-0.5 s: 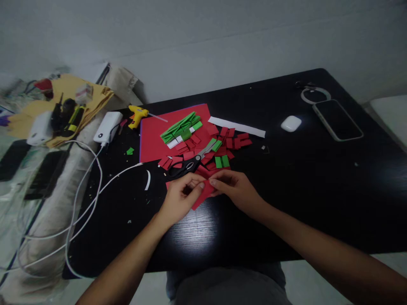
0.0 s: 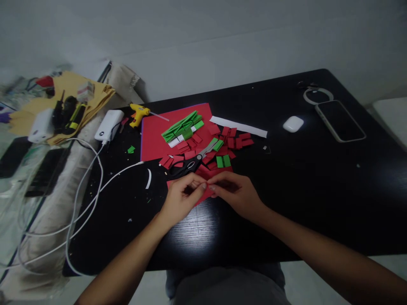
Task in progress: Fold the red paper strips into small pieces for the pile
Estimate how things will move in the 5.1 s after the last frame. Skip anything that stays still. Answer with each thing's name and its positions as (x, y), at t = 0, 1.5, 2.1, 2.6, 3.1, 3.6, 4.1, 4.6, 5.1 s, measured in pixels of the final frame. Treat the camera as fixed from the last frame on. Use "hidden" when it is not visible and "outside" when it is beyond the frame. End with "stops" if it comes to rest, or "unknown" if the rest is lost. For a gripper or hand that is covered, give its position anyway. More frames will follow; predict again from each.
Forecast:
red paper strip: (204, 192) (205, 192) (205, 195) (203, 197) (215, 199) (210, 201) stops

